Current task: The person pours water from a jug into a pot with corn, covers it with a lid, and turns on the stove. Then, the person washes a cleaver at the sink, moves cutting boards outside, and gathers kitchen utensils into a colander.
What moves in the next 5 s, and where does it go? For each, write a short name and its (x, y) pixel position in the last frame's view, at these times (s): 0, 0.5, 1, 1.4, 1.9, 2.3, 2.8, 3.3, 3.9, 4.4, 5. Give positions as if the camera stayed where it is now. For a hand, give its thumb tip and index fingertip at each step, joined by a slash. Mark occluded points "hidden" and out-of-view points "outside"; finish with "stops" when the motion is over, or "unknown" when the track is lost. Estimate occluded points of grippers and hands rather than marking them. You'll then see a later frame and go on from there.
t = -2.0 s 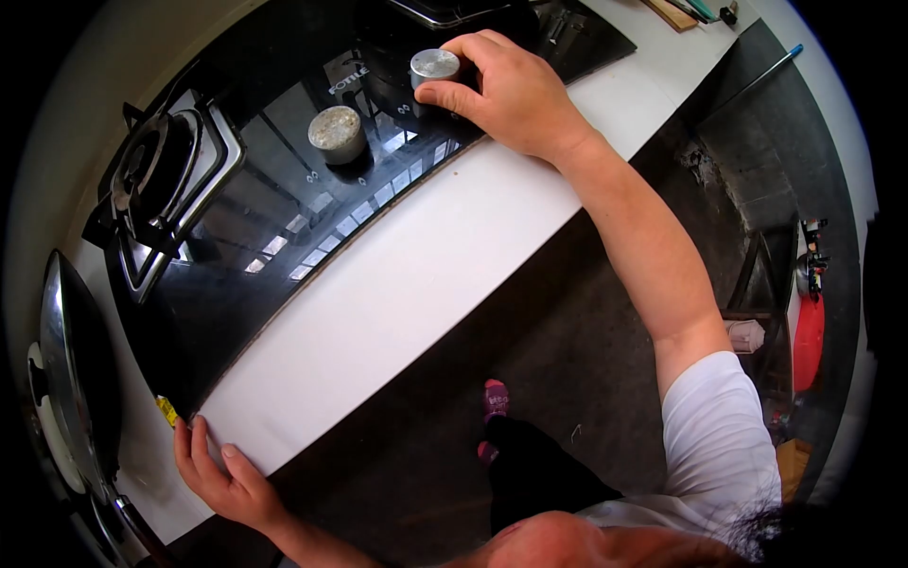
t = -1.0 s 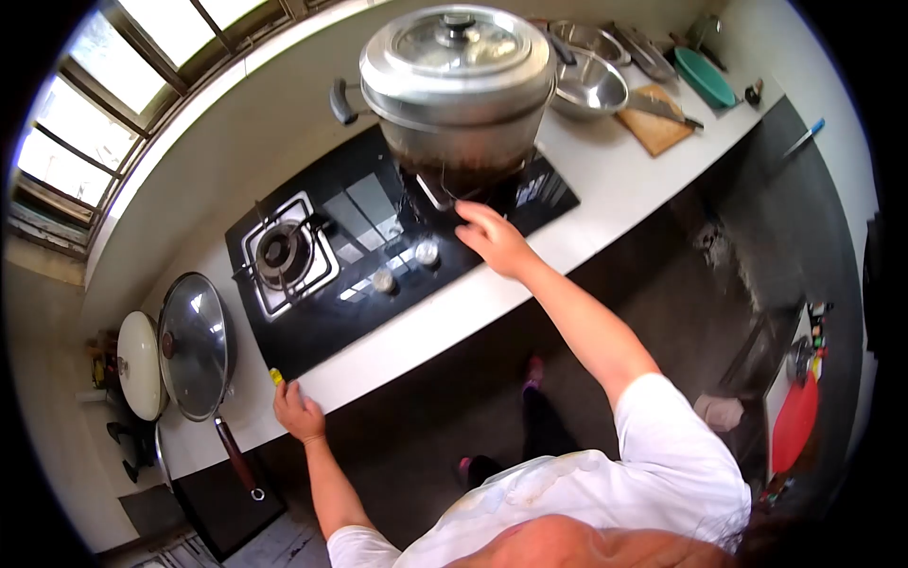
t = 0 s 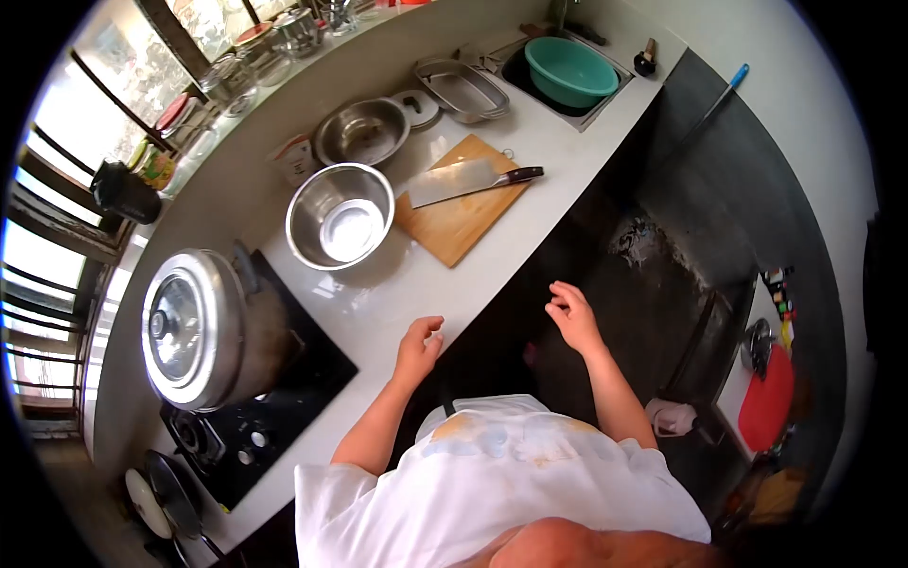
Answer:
steel cleaver with dark handle: (468, 180) (463, 181) (532, 153) (581, 122) (595, 96) (577, 72) (568, 90) (566, 106) (567, 96) (577, 70) (573, 72)
small green vegetable scrap: hidden hidden (586, 97) (586, 97) (586, 97) (586, 97) (586, 97) (580, 104) (581, 59) (568, 70) (568, 70)
left hand: (439, 338)/(440, 323) (496, 275)/(496, 269) (446, 173)/(440, 171) (444, 174)/(437, 180) (546, 126)/(545, 126) (590, 79)/(595, 88) (590, 89)/(590, 95) (588, 103)/(583, 109) (589, 95)/(586, 101) (597, 74)/(599, 83) (586, 76)/(591, 82)
right hand: (549, 306)/(551, 286) (529, 182)/(518, 166) (594, 159)/(584, 149) (635, 136)/(627, 126) (643, 121)/(638, 111) (620, 90)/(615, 83) (595, 87)/(589, 82) (582, 102)/(578, 100) (587, 54)/(582, 55) (588, 65)/(584, 65) (559, 75)/(559, 82)

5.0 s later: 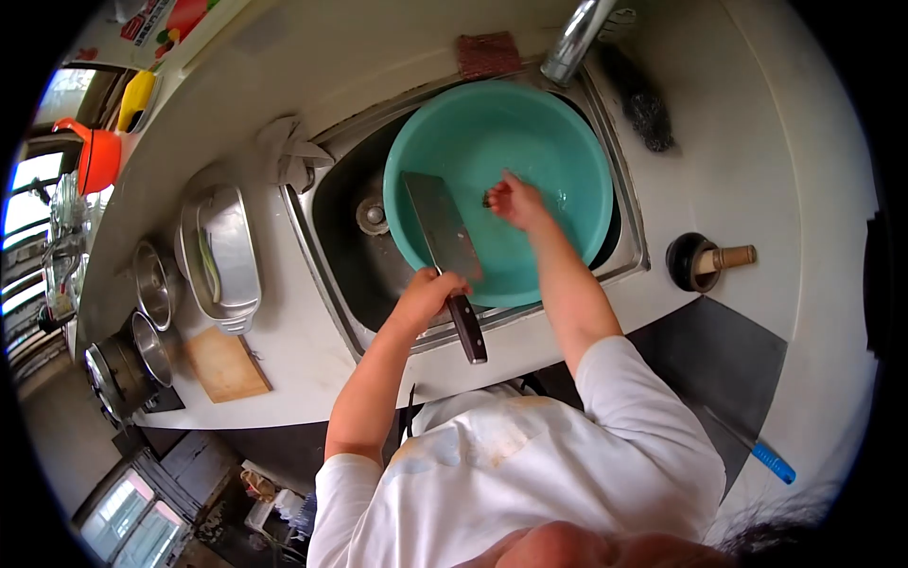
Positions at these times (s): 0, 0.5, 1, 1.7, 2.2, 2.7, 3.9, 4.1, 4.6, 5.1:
steel cleaver with dark handle: (445, 248) (450, 255) (459, 229) (510, 208) (505, 204) (505, 204) (481, 191) (472, 194) (494, 170) (501, 192)
left hand: (460, 279)/(466, 291) (453, 298)/(462, 303) (479, 262)/(473, 276) (519, 220)/(513, 232) (497, 162)/(509, 148) (494, 147)/(505, 151) (488, 193)/(492, 198) (471, 196)/(479, 200) (489, 213)/(485, 194) (486, 182)/(480, 176)
right hand: (507, 168)/(497, 182) (473, 194)/(479, 169) (490, 228)/(486, 212) (598, 84)/(603, 61) (596, 67)/(591, 39) (527, 134)/(524, 127) (491, 236)/(492, 206) (475, 214)/(475, 188) (505, 146)/(523, 126) (516, 159)/(519, 149)

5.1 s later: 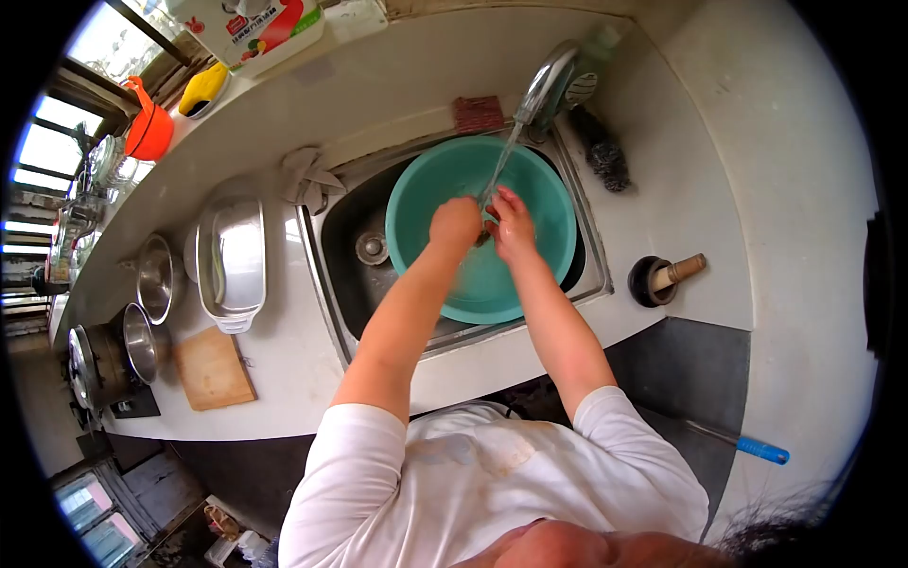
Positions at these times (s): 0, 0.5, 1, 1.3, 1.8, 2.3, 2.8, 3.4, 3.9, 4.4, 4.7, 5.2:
steel cleaver with dark handle: (484, 224) (491, 205) (478, 233) (451, 228) (392, 284) (349, 333) (279, 319) (210, 342) (215, 372) (487, 308) (531, 261) (346, 285)
wooden cutting board with hanging ring: (214, 369) (214, 369) (214, 369) (214, 369) (214, 369) (214, 369) (229, 357) (226, 389) (210, 449) (244, 409) (307, 322) (441, 269)
left hand: (472, 215)/(467, 211) (491, 220)/(489, 213) (463, 262)/(466, 253) (444, 260)/(446, 247) (360, 335)/(354, 310) (197, 393)/(192, 394) (193, 390)/(203, 394) (205, 428)/(213, 422) (198, 514)/(187, 490) (217, 482)/(203, 445) (286, 407)/(263, 360) (386, 338)/(374, 301)
right hand: (497, 195)/(500, 189) (533, 156)/(533, 149) (574, 84)/(561, 81) (527, 194)/(542, 174) (409, 356)/(424, 310) (373, 414)/(383, 374) (310, 397)/(313, 380) (260, 395)/(251, 373) (265, 459)/(259, 444) (433, 439)/(436, 428) (493, 407)/(496, 396) (430, 368)/(433, 333)

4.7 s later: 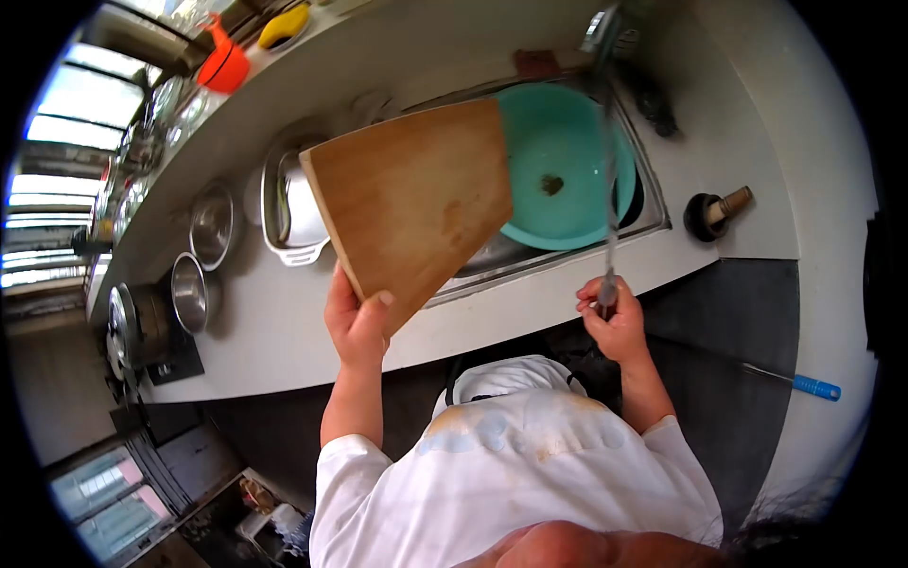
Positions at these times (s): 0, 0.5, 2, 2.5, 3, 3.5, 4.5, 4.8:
steel cleaver with dark handle: (610, 163) (449, 171) (372, 286) (318, 318) (294, 225) (298, 209) (311, 210) hidden
wooden cutting board with hanging ring: (409, 206) (531, 173) (483, 243) (464, 259) (543, 253) (512, 267) (513, 247) (407, 275)
left hand: (380, 292)/(358, 243) (484, 228)/(473, 191) (388, 305)/(397, 288) (318, 334)/(336, 316) (295, 217)/(301, 219) (279, 212)/(271, 205) (271, 308)/(272, 299) (295, 446)/(294, 442)
right hand: (582, 309)/(585, 294) (527, 258)/(531, 220) (541, 188)/(536, 141) (535, 255)/(524, 237) (585, 324)/(569, 301) (555, 337)/(540, 312) (547, 331)/(527, 305) (456, 313)/(439, 297)

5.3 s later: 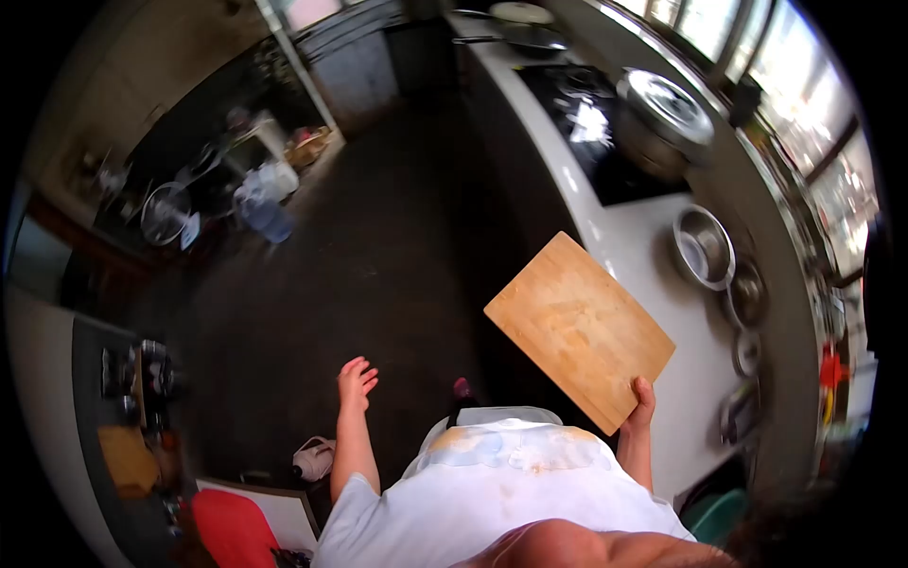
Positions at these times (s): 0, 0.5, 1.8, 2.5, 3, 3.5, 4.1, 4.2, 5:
wooden cutting board with hanging ring: (579, 331) (408, 185) (321, 15) (303, 13) (247, 46) (252, 47) (317, 13) (324, 8) outside
dark cabinet door: (421, 57) (421, 57) (398, 26) (398, 21) (305, 15) (305, 15) hidden hidden hidden
wooden door with glass panes: (338, 40) (338, 40) (338, 40) (338, 40) (304, 11) (349, 15) outside stops
left hand: (361, 360)/(361, 354) (322, 211)/(341, 210) (294, 96)/(296, 100) (285, 91)/(286, 96) (246, 102)/(250, 102) (250, 83)/(256, 82) (311, 38)/(316, 39) (317, 35)/(321, 36) outside
right hand: (639, 379)/(629, 360) (458, 182)/(459, 180) (387, 42)/(395, 31) (402, 45)/(402, 37) (286, 62)/(285, 61) (297, 68)/(299, 66) (342, 36)/(353, 23) (345, 28)/(352, 16) outside

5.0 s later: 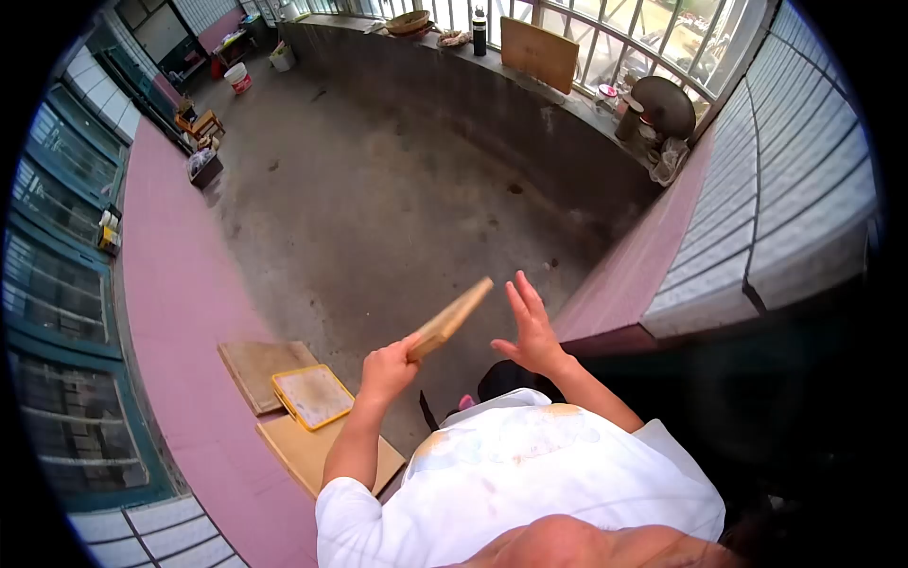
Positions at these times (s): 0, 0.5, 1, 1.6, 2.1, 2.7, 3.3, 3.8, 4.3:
wooden cutting board with hanging ring: (448, 319) (399, 135) (493, 44) (528, 31) (523, 42) (531, 69) (388, 23) hidden hidden
left hand: (416, 360)/(415, 342) (406, 193)/(410, 187) (395, 121)/(394, 117) (420, 120)/(415, 124) unknown
right hand: (500, 340)/(512, 284) (435, 183)/(426, 173) (528, 81)/(533, 77) (557, 65)/(561, 63) (559, 81)/(563, 81) (562, 84)/(577, 90) (403, 127)/(405, 116) (313, 211)/(310, 209) (345, 405)/(338, 414)

